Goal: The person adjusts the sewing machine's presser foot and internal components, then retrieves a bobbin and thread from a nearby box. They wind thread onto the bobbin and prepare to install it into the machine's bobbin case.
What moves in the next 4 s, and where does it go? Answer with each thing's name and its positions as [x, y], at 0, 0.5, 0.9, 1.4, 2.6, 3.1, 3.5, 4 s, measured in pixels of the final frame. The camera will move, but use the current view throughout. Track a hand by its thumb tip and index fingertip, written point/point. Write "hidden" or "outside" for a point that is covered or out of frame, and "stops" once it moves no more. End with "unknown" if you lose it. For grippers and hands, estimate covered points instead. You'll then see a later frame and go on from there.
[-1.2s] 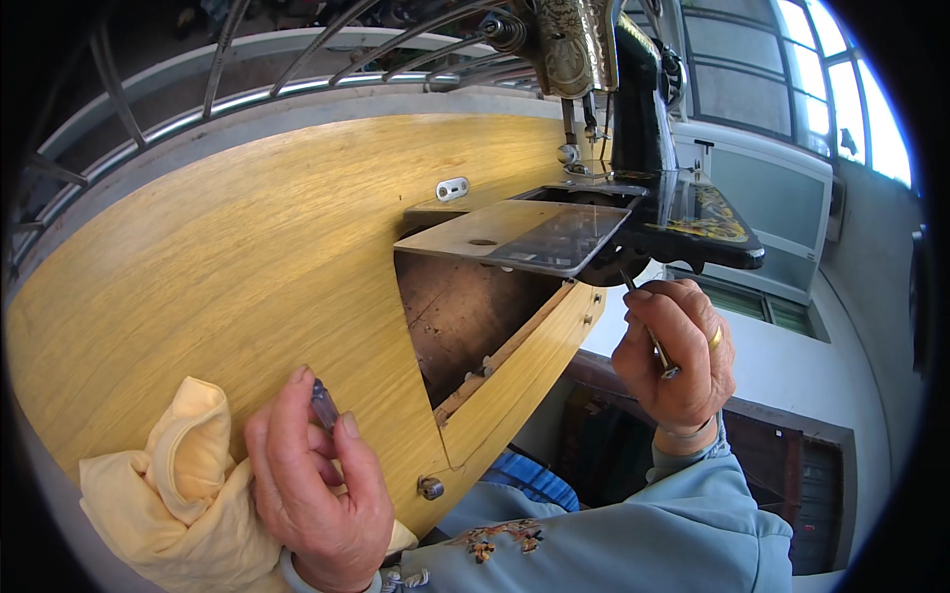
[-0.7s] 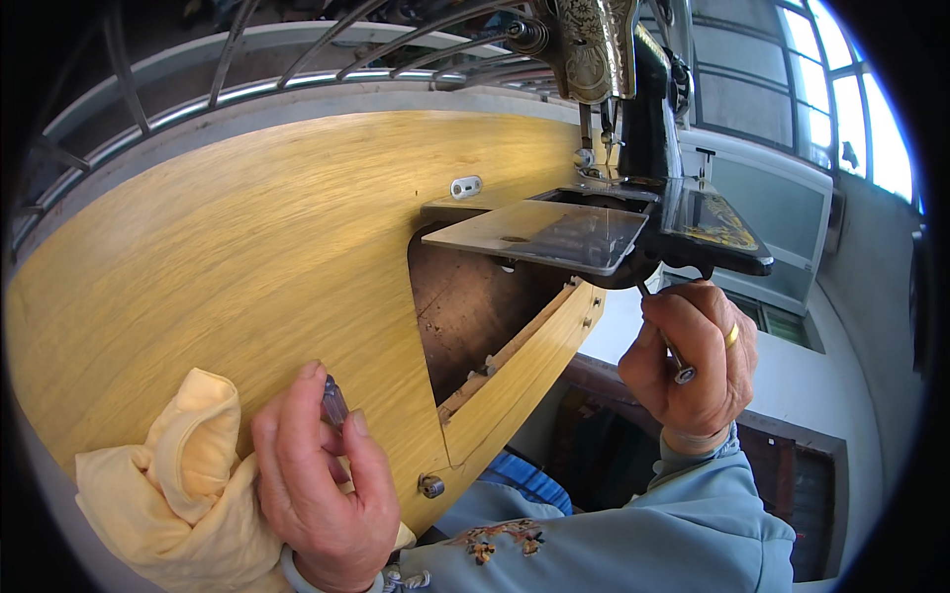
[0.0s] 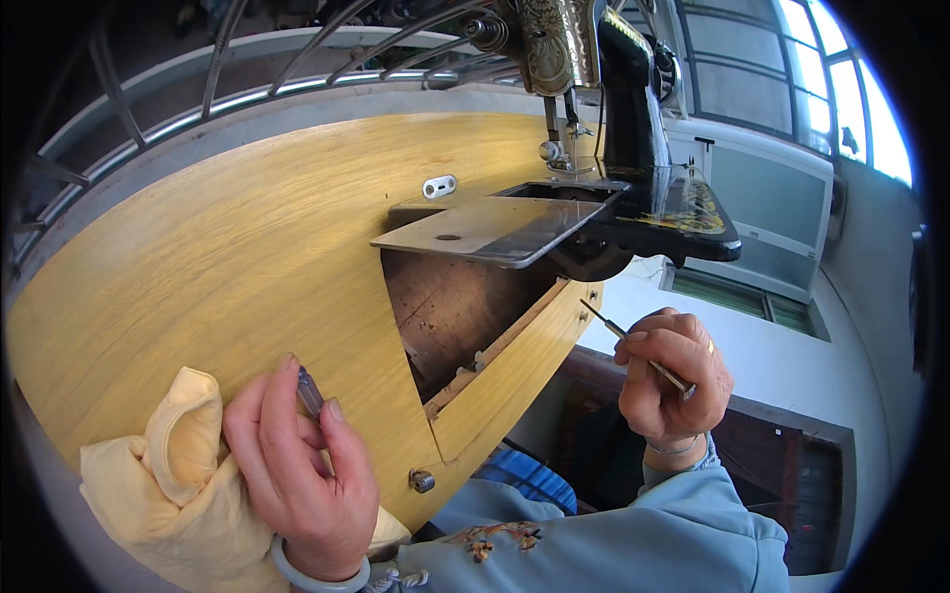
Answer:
screwdriver with clear and red handle: [313, 400] [313, 400] [313, 400] [313, 400] [313, 400] [320, 341] [189, 584] [75, 435]
small silver precision screwdriver: [638, 350] [528, 356] [525, 358] [526, 358] [458, 429] [446, 415] [374, 427] [411, 462]
yellow cloth: [171, 492] [171, 492] [171, 492] [171, 492] [171, 492] [171, 492] [171, 492] [264, 563]
left hand: [312, 409]/[285, 362] [475, 370]/[481, 338] [544, 253]/[542, 239] [560, 243]/[554, 233] [329, 457]/[317, 452] [319, 359]/[295, 368] [193, 579]/[190, 569] [89, 447]/[91, 444]
right hand: [627, 351]/[633, 340] [527, 357]/[519, 359] [528, 354]/[517, 359] [529, 356]/[517, 362] [451, 420]/[458, 426] [431, 404]/[441, 406] [352, 424]/[372, 396] [343, 585]/[302, 558]

